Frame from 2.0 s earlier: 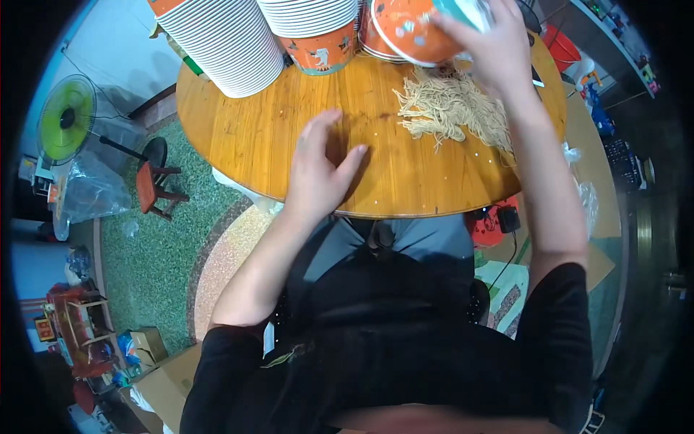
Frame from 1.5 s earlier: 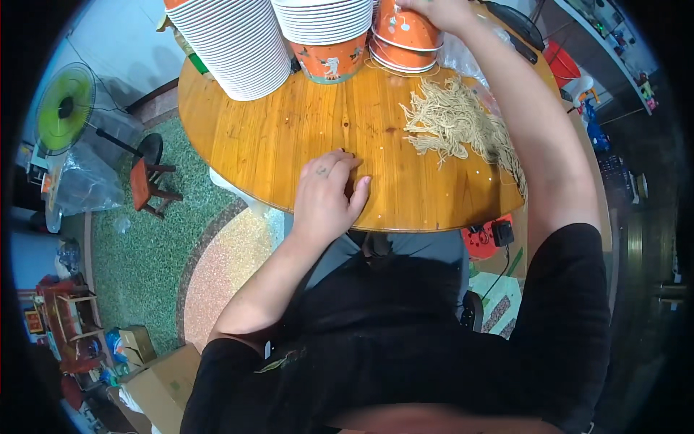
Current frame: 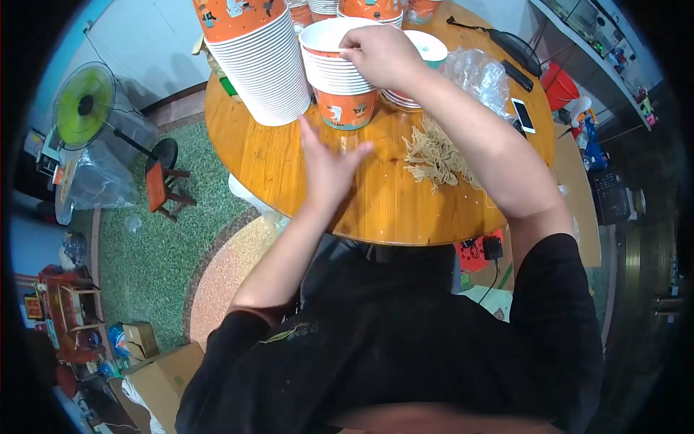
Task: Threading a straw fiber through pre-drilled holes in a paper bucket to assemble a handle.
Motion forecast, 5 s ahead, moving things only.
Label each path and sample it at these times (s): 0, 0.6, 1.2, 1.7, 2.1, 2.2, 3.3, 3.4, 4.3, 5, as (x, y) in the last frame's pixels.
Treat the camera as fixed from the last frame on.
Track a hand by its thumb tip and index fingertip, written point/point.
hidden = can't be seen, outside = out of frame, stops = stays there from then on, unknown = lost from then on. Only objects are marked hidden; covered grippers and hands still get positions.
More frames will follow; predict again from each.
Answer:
orange printed paper bucket with white interior: (336, 41) (401, 112) (371, 182) (360, 188) (362, 180) (361, 177) (355, 161) stops
single tan straw fiber: hidden hidden hidden hidden hidden hidden hidden hidden (439, 190) (421, 204)
left hand: (369, 144)/(301, 118) (329, 133)/(299, 112) (364, 213)/(347, 197) (353, 216)/(341, 192) (361, 213)/(356, 196) (361, 216)/(354, 197) (369, 208)/(365, 197) (373, 204)/(370, 190) (434, 211)/(429, 192) (402, 226)/(402, 228)
right hand: (345, 52)/(346, 48) (467, 152)/(461, 151) (387, 232)/(423, 147) (380, 229)/(404, 156) (373, 227)/(403, 156) (374, 225)/(406, 156) (438, 185)/(433, 176) (452, 179)/(448, 173) (445, 189)/(447, 188) (440, 181)/(438, 173)

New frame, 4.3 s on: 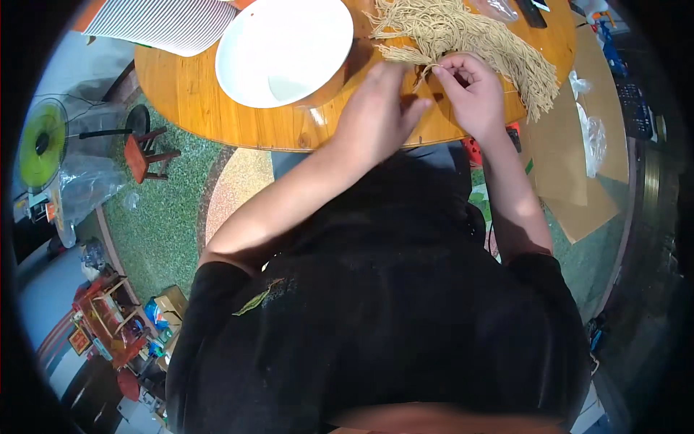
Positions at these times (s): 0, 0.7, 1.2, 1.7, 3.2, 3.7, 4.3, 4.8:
single tan straw fiber: (427, 71) (401, 92) (377, 104) (397, 182) (330, 101) (332, 99) (329, 93) (333, 92)
left hand: (422, 99)/(410, 74) (377, 125)/(378, 128) (306, 187)/(325, 174) (316, 196)/(318, 178) (315, 111)/(320, 81) (326, 111)/(319, 82) (310, 93)/(318, 82) (321, 89)/(329, 84)
right hand: (436, 68)/(439, 68) (427, 59)/(423, 50) (433, 30)/(427, 22) (404, 86)/(395, 45) (339, 103)/(332, 107) (340, 100)/(330, 101) (334, 94)/(328, 98) (336, 96)/(331, 99)

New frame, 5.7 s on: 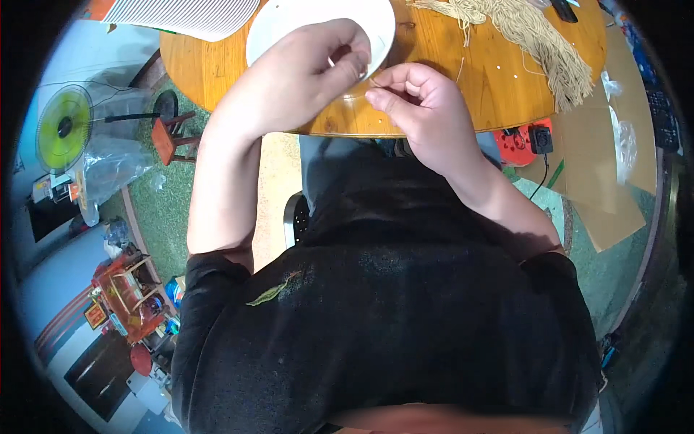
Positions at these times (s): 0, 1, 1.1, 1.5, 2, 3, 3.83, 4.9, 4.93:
orange printed paper bucket with white interior: (323, 26) (333, 43) (336, 43) (339, 38) (346, 32) stops
single tan straw fiber: (374, 82) (394, 101) (403, 100) (389, 55) (385, 59) (399, 53) (392, 62) (385, 69) (384, 69)
left hand: (361, 68)/(361, 68) (352, 77)/(361, 69) (357, 81)/(368, 71) (373, 79)/(375, 55) (379, 86)/(382, 69) (375, 69)/(374, 65) (378, 74)/(382, 53) (368, 71)/(372, 63) (367, 71)/(370, 64)
right hand: (372, 90)/(371, 92) (403, 109)/(401, 103) (416, 102)/(415, 92) (416, 59)/(405, 45) (401, 61)/(404, 55) (386, 86)/(395, 76) (398, 75)/(394, 81) (406, 67)/(396, 54) (405, 67)/(395, 57)

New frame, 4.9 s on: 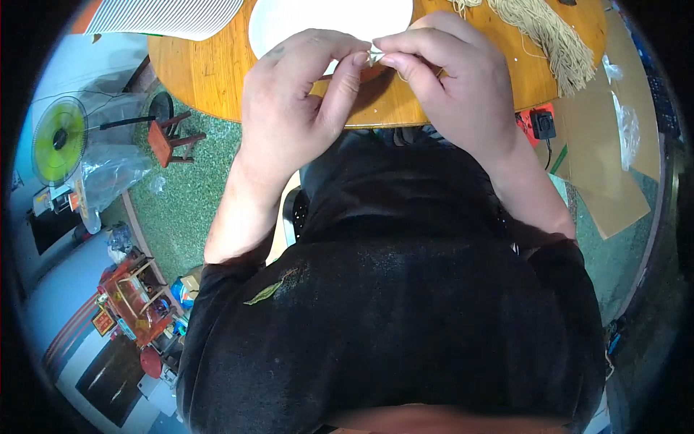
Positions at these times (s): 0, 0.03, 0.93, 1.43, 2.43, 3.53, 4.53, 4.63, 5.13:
single tan straw fiber: (375, 55) (374, 56) (370, 66) (370, 53) (373, 50) (371, 48) (425, 56) (428, 55) (433, 50)
left hand: (356, 58)/(360, 50) (355, 58)/(358, 51) (356, 107)/(355, 91) (368, 63)/(364, 41) (360, 45)/(350, 26) (365, 45)/(357, 21) (416, 69)/(410, 64) (413, 67)/(411, 63) (420, 55)/(418, 58)
right hand: (398, 52)/(386, 39) (396, 52)/(385, 41) (404, 35)/(404, 33) (388, 45)/(376, 34) (374, 80)/(375, 78) (381, 62)/(372, 62) (444, 56)/(431, 42) (448, 55)/(433, 42) (453, 50)/(433, 39)

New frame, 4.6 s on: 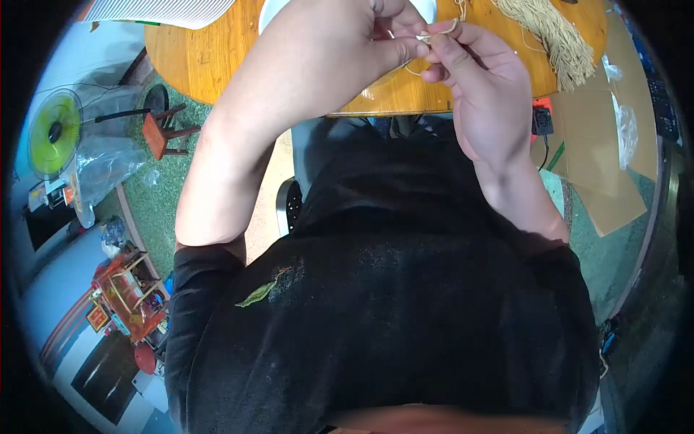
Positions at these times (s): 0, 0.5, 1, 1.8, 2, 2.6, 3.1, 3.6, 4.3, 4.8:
single tan straw fiber: (427, 40) (433, 36) (435, 32) (436, 38) (434, 37) (438, 52) (438, 58) (431, 59) (423, 61) (431, 57)
left hand: (412, 51)/(410, 47) (420, 40)/(417, 42) (413, 40)/(407, 40) (422, 37)/(411, 40) (421, 41)/(411, 42) (418, 53)/(411, 54) (412, 52)/(418, 48) (427, 58)/(432, 61) (394, 52)/(386, 49) (394, 68)/(404, 32)
right hand: (447, 42)/(432, 29) (453, 37)/(432, 25) (435, 39)/(429, 32) (448, 57)/(464, 52) (429, 39)/(442, 34) (419, 56)/(436, 63) (418, 63)/(437, 74) (423, 63)/(441, 67) (429, 72)/(453, 72) (435, 70)/(443, 42)

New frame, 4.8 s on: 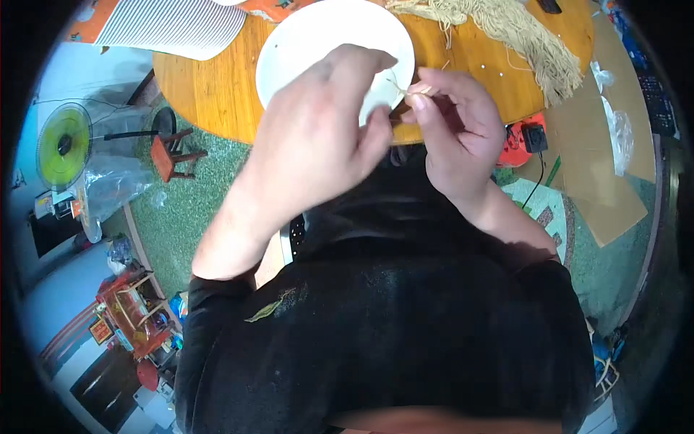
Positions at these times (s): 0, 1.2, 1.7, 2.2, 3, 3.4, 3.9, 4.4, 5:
orange printed paper bucket with white interior: (334, 56) (324, 54) (318, 76) (290, 66) (284, 68) (284, 68) (287, 67) (295, 74) (296, 74)
single tan straw fiber: (412, 92) (376, 147) (401, 113) (357, 19) (365, 42) (367, 74) (393, 51) (362, 89) (359, 70)
left hand: (379, 105)/(387, 71) (310, 129)/(311, 115) (273, 152)/(242, 140) (279, 136)/(286, 123) (346, 131)/(355, 104) (341, 139)/(340, 117) (360, 100)/(344, 71) (337, 121)/(334, 63) (332, 96)/(343, 78)
right hand: (417, 104)/(422, 77) (443, 190)/(430, 184) (514, 133)/(487, 143) (480, 25)/(437, 19) (425, 45)/(428, 29) (359, 142)/(363, 128) outside (370, 141)/(369, 141) (368, 108)/(376, 107)

